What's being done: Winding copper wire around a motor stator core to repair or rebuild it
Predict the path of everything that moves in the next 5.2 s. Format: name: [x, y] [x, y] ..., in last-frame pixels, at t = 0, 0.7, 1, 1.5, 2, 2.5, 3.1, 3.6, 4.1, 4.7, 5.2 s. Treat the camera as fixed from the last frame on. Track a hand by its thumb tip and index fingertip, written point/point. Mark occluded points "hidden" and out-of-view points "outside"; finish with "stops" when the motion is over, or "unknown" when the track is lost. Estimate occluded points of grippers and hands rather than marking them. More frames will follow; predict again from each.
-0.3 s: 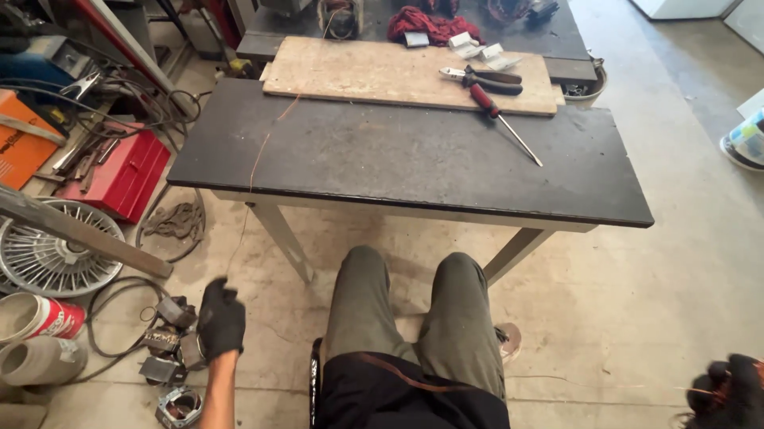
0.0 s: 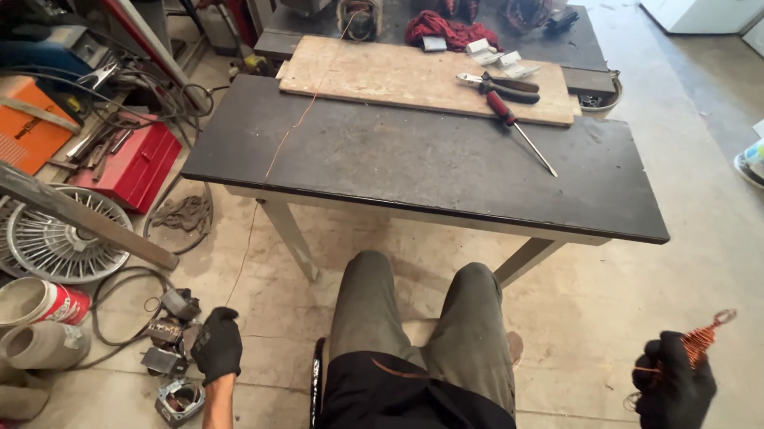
spindle-shaped bright copper wire bundle: [695, 346] [683, 344] [656, 340] [473, 318] [428, 316] [418, 313] [423, 323] [424, 337] [420, 317] [406, 317] [417, 329]
left hand: [225, 323]/[236, 317] [243, 328]/[257, 333] [245, 315]/[245, 305] [348, 242]/[334, 230] [440, 336]/[435, 326] [423, 328]/[424, 327] [430, 337]/[429, 341] [425, 354]/[429, 346] [426, 336]/[424, 329] [422, 335]/[418, 333] [426, 353]/[426, 343]
right hand: [667, 333]/[665, 344] [654, 335]/[656, 346] [625, 331]/[631, 346] [467, 346]/[471, 299] [434, 343]/[441, 304] [445, 353]/[441, 326] [449, 343]/[433, 354] [443, 360]/[432, 378] [432, 354]/[427, 334] [439, 349]/[429, 324] [443, 346]/[439, 373]

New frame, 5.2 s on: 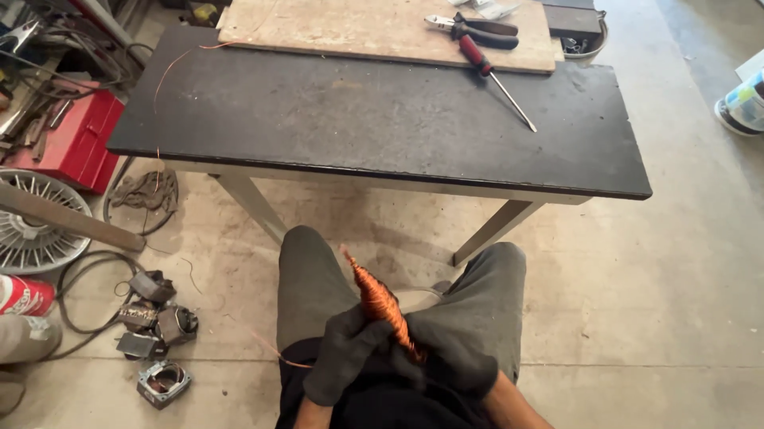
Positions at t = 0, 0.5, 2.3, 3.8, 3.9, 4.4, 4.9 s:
spindle-shaped bright copper wire bundle: [381, 304] [386, 313] [389, 302] [411, 335] [404, 325] [415, 334] [402, 318]
left hand: [391, 327]/[392, 316] [396, 336]/[398, 321] [400, 328]/[399, 319] [413, 336]/[422, 323] [412, 331]/[418, 315] [418, 342]/[416, 328] [408, 316]/[414, 307]
right hand: [406, 320]/[403, 347] [403, 328]/[408, 352] [394, 324]/[408, 347] [435, 341]/[409, 347] [431, 346]/[418, 344] [450, 322]/[427, 342] [409, 344]/[428, 305]

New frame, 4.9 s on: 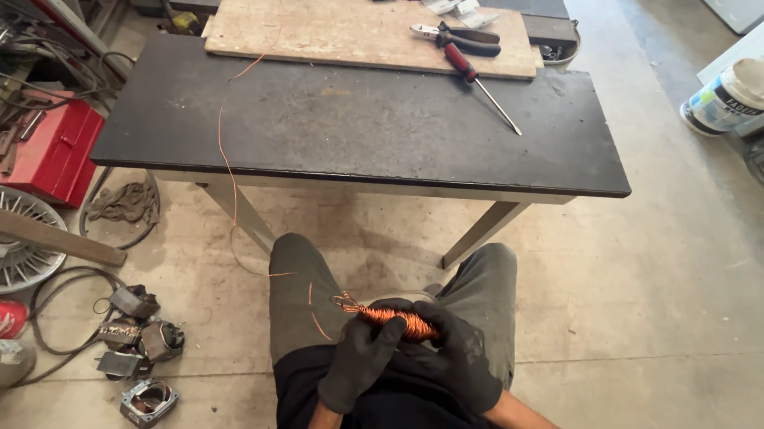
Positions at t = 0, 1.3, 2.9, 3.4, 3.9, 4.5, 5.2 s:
spindle-shaped bright copper wire bundle: [398, 321] [409, 326] [400, 358] [390, 340] [375, 319] [377, 311] [377, 300]
left hand: [404, 318]/[410, 309] [409, 335]/[408, 317] [395, 348]/[406, 353] [398, 341]/[386, 335] [387, 319]/[386, 318] [387, 324]/[384, 301] [369, 308]/[375, 283]
right hand: [406, 346]/[423, 306] [425, 346]/[422, 317] [431, 357]/[384, 339] [409, 359]/[405, 326] [398, 344]/[391, 315] [406, 324]/[405, 300] [401, 314]/[397, 299]

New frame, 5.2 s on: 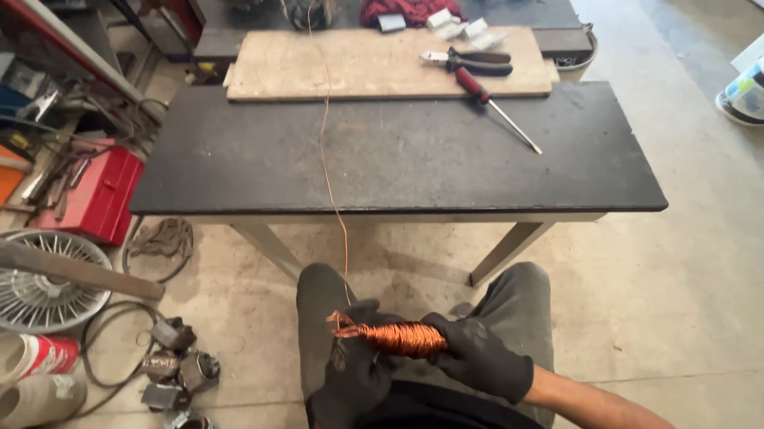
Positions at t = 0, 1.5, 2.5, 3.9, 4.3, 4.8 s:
spindle-shaped bright copper wire bundle: [401, 338] [407, 379] [389, 382] [373, 317] [375, 311] [367, 301]
left hand: [393, 347]/[397, 321] [419, 389]/[415, 331] [394, 391]/[381, 355] [369, 324]/[363, 310] [366, 324]/[358, 307] [351, 311]/[349, 294]
right hand: [426, 351]/[421, 336] [420, 384]/[427, 340] [418, 390]/[405, 378] [398, 323]/[394, 299] [393, 331]/[383, 305] [376, 318]/[382, 306]

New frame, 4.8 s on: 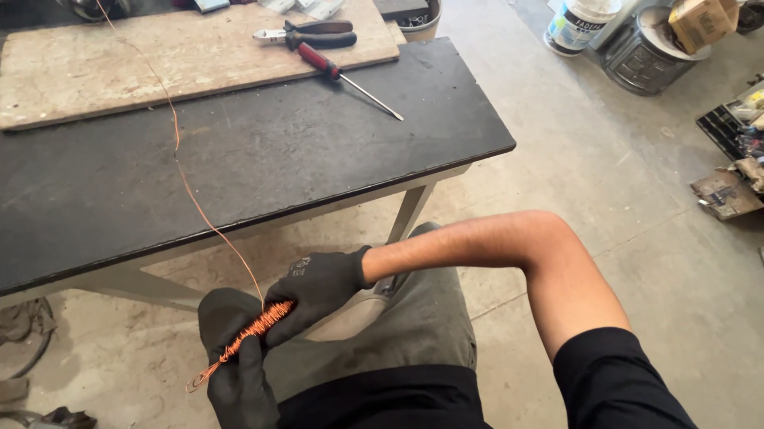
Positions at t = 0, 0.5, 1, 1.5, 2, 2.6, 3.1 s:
spindle-shaped bright copper wire bundle: [261, 324] [248, 331] [263, 335] [261, 326] [285, 324] [270, 314] [258, 321]
left hand: [248, 340]/[243, 321] [236, 347]/[237, 331] [241, 351]/[251, 334] [250, 336]/[254, 310] [279, 321]/[287, 311] [260, 320]/[260, 301] [232, 335]/[232, 319]
right hand: [269, 343]/[280, 323] [261, 347]/[280, 324] [280, 348]/[280, 322] [284, 338]/[270, 304] [306, 316]/[311, 329] [297, 317]/[273, 289] [311, 328]/[297, 302]

